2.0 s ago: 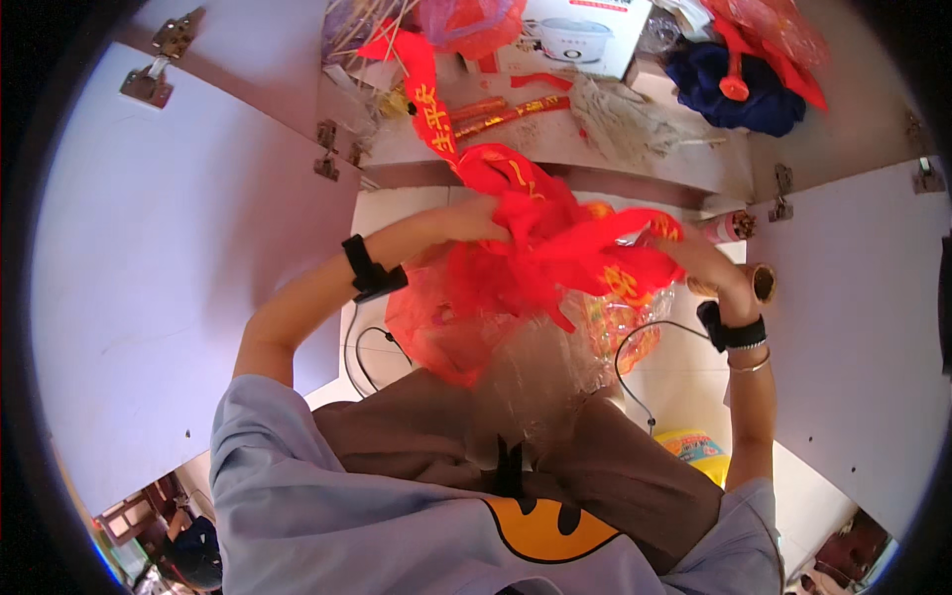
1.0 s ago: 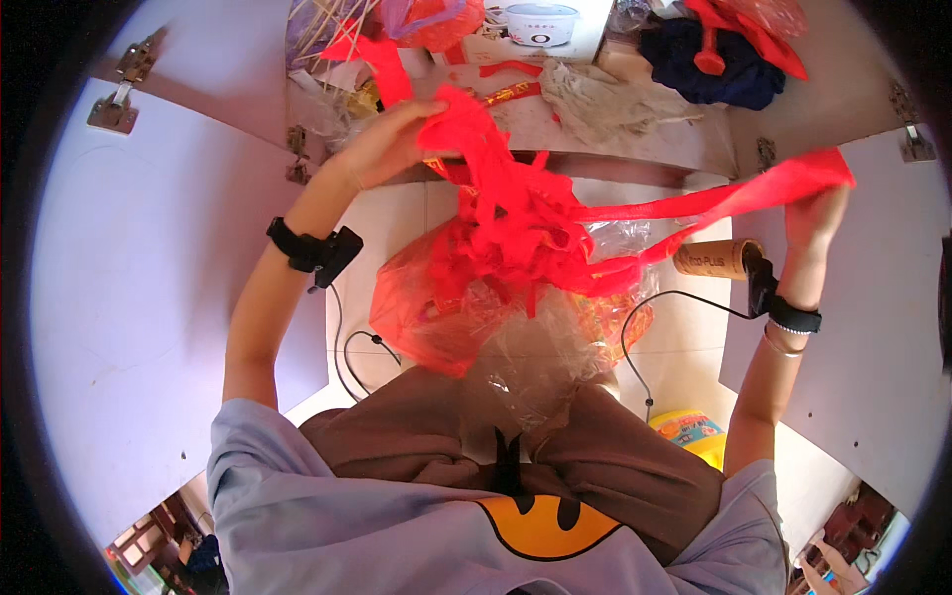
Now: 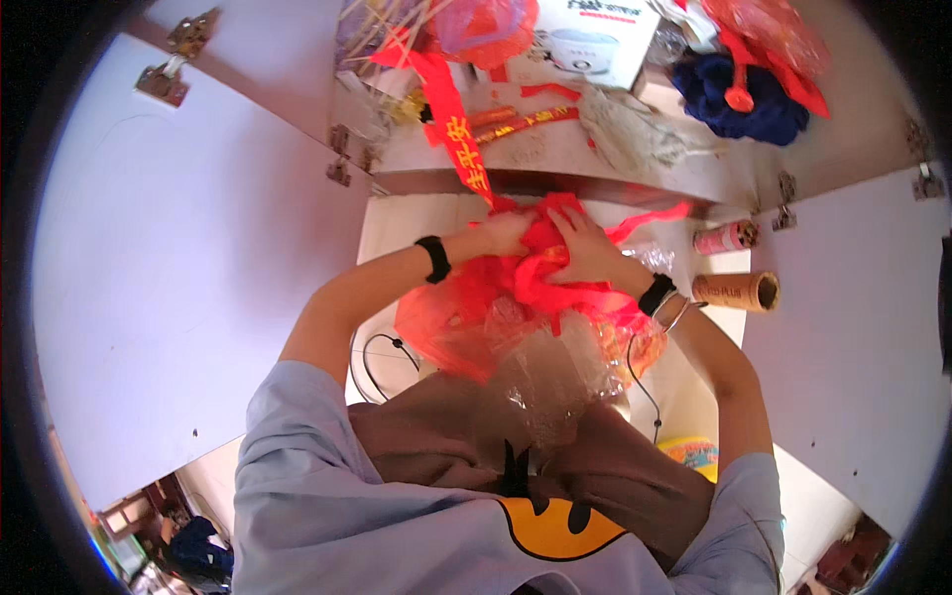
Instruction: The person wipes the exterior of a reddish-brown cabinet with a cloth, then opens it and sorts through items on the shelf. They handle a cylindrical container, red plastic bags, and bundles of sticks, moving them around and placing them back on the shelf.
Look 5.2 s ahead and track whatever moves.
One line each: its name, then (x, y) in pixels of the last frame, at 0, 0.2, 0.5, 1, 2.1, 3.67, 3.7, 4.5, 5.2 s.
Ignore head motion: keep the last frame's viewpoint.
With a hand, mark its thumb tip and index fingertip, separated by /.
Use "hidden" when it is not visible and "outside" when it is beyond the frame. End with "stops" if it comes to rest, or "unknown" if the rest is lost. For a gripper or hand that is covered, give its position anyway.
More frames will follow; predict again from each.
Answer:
red ribbons with gold lettering: (553, 265) (538, 282) (522, 319) (511, 310) (549, 269) (619, 242) stops
translucent red plastic bag of incense: (454, 320) (454, 320) (454, 320) (454, 320) (454, 320) (489, 289) stops
single thin wooden stick: hidden hidden hidden (454, 113) (530, 249) (505, 319) (507, 319) (481, 294) (502, 277)
left hand: (530, 254)/(538, 219) (545, 291)/(552, 269) (508, 158)/(503, 143) (543, 222)/(522, 218) (508, 256)/(511, 234) (472, 335)/(476, 329) (468, 334)/(473, 329) (439, 306)/(435, 310) (485, 311)/(476, 295)
right hand: (556, 270)/(552, 208) (561, 274)/(545, 235) (594, 312)/(581, 304) (584, 299)/(561, 277) (580, 275)/(559, 236) (546, 292)/(534, 268) (545, 293)/(534, 271) (530, 293)/(535, 288) (508, 296)/(504, 285)

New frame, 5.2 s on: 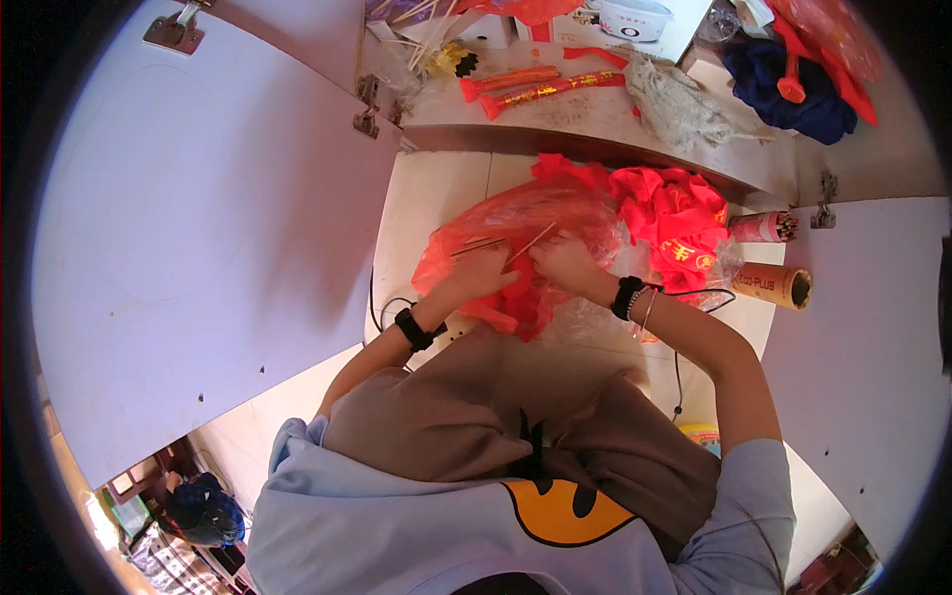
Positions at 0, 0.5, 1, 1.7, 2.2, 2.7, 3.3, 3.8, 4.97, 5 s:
translucent red plastic bag of incense: (518, 250) (528, 248) (551, 217) (555, 185) (555, 181) (560, 194) (569, 187) (567, 185) stops
bundle of thin wooden sticks: (416, 22) (416, 22) (416, 22) (416, 22) (416, 22) (416, 22) outside outside outside outside
left hand: (512, 276)/(504, 259) (471, 263)/(464, 258) (477, 276)/(469, 278) (446, 219)/(435, 215) (457, 231)/(449, 222) (458, 130)/(443, 90) outside outside outside outside
right hand: (538, 262)/(534, 250) (620, 205)/(624, 198) (681, 155)/(672, 146) (712, 142)/(693, 136) (704, 137)/(695, 115) (685, 147)/(678, 130) (692, 154)/(688, 143) (682, 150)/(677, 142) stops

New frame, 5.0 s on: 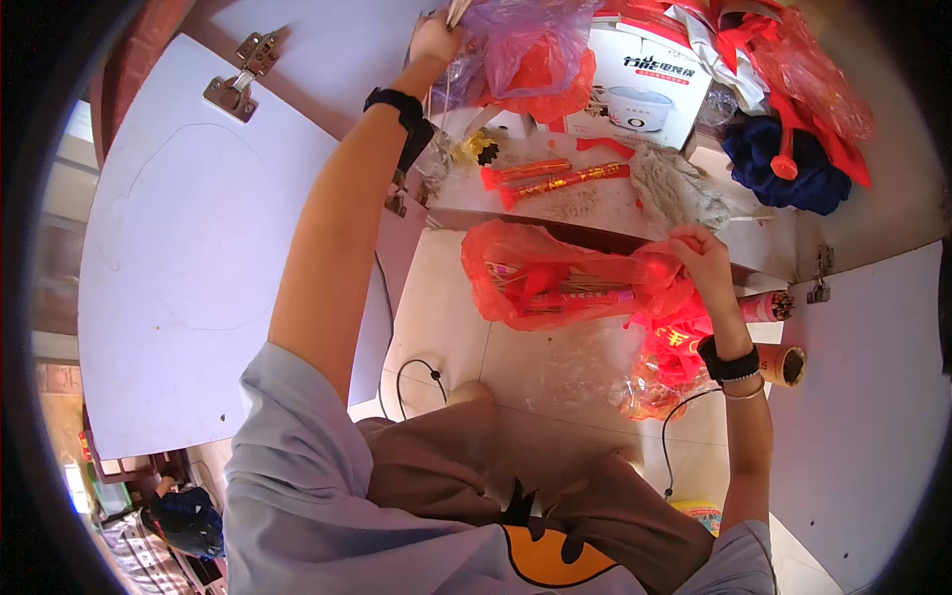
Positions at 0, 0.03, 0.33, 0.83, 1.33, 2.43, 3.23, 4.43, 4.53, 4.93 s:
translucent red plastic bag of incense: (565, 280) (564, 279) (563, 278) (567, 280) (563, 279) (593, 294) stops
bundle of thin wooden sticks: (446, 33) (445, 32) (410, 36) (384, 47) (425, 73) (610, 96) (612, 107) (615, 126) (609, 124) (605, 111)
single thin wooden stick: hidden hidden hidden hidden hidden hidden hidden (601, 244) (608, 243) (644, 247)
left hand: (461, 26)/(448, 16) (458, 24)/(445, 15) (425, 11)/(422, 15) (404, 18)/(399, 32) (446, 38)/(446, 46) (646, 89)/(641, 101) (643, 99)/(640, 102) (646, 123)/(638, 132) (639, 118)/(635, 128) (637, 103)/(623, 125)
right hand: (673, 243)/(672, 235) (674, 243)/(672, 235) (671, 241)/(670, 233) (672, 242)/(670, 236) (669, 242)/(667, 236) (700, 204)/(685, 184) (671, 198)/(659, 191) (614, 262)/(620, 261) (619, 258)/(622, 254) (646, 258)/(648, 253)

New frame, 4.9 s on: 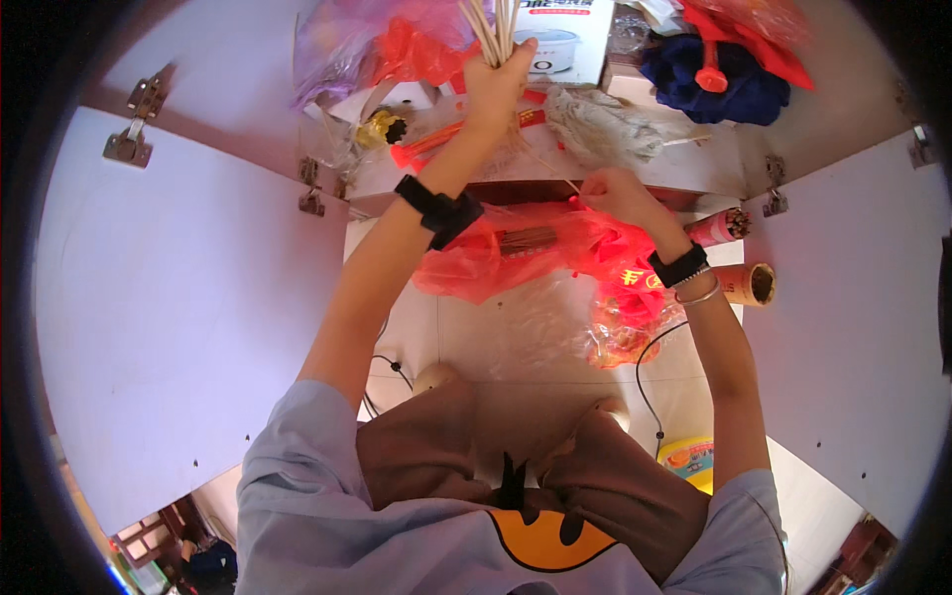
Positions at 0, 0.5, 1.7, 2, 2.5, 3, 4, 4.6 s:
translucent red plastic bag of incense: (513, 247) (513, 247) (513, 247) (521, 255) (532, 233) (531, 231) (537, 247) (529, 243)
bundle of thin wooden sticks: (498, 57) (545, 68) (529, 132) (546, 168) (502, 147) (503, 127) (511, 201) (505, 229)
single thin wooden stick: (577, 190) (594, 115) (562, 181) (557, 220) (510, 210) (511, 186) (498, 246) hidden
left hand: (533, 42)/(522, 67) (598, 71)/(600, 65) (593, 121)/(577, 142) (596, 172)/(576, 184) (544, 142)/(542, 142) (552, 116)/(526, 143) (540, 214)/(535, 200) (519, 247)/(514, 229)
right hand: (581, 201)/(583, 195) (590, 141)/(580, 131) (609, 229)/(614, 227) (611, 222)/(603, 206) (627, 175)/(621, 144) (622, 187)/(615, 141) (632, 182)/(613, 156) (633, 178)/(616, 153)

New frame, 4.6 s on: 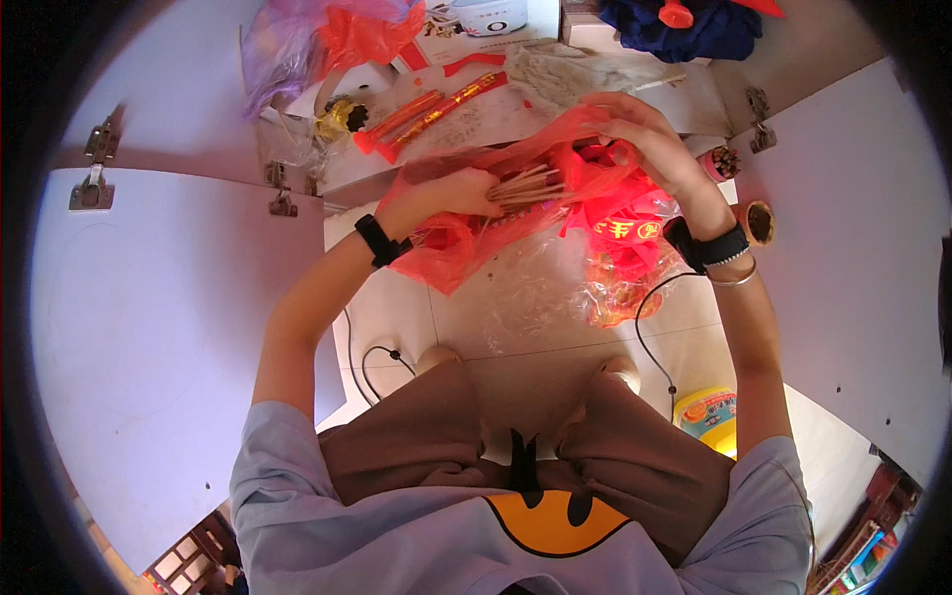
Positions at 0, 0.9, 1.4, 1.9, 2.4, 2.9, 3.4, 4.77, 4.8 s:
translucent red plastic bag of incense: (498, 205) (484, 204) (451, 201) (461, 196) (467, 196) (464, 198) (469, 198) (485, 198) (486, 198)
bundle of thin wooden sticks: (483, 198) (477, 200) (500, 187) (508, 188) stops
left hand: (500, 214)/(493, 196) (419, 251)/(419, 224) (418, 143)/(425, 112) (318, 54)/(290, 38) (293, 88)/(255, 86) (278, 114)/(256, 89) (300, 105)/(258, 99) (419, 137)/(435, 74) (463, 148)/(499, 96)
right hand: (606, 125)/(584, 101) (619, 125)/(602, 95) (635, 99)/(622, 88) (645, 98)/(630, 93) (645, 99)/(630, 93) (629, 93)/(615, 89) stops

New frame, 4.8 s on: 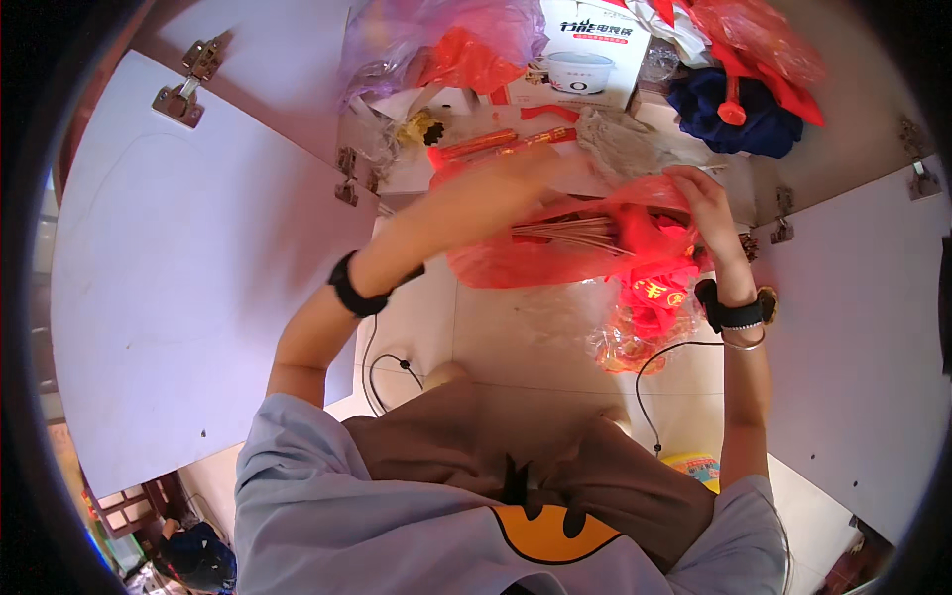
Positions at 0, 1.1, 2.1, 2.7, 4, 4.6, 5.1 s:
translucent red plastic bag of incense: (559, 238) (544, 244) (535, 255) (541, 255) (523, 258) stops
left hand: (543, 191)/(588, 157) (471, 247)/(484, 202) (507, 232)/(506, 227) (521, 278)/(518, 237) (346, 112)/(342, 105) (353, 109)/(349, 92) (349, 101)/(350, 75)
right hand: (677, 180)/(666, 173) (624, 213)/(621, 195) (566, 260)/(567, 254) (575, 262)/(567, 245) (576, 258)/(572, 245) (577, 260)/(573, 247) (584, 268)/(575, 244)

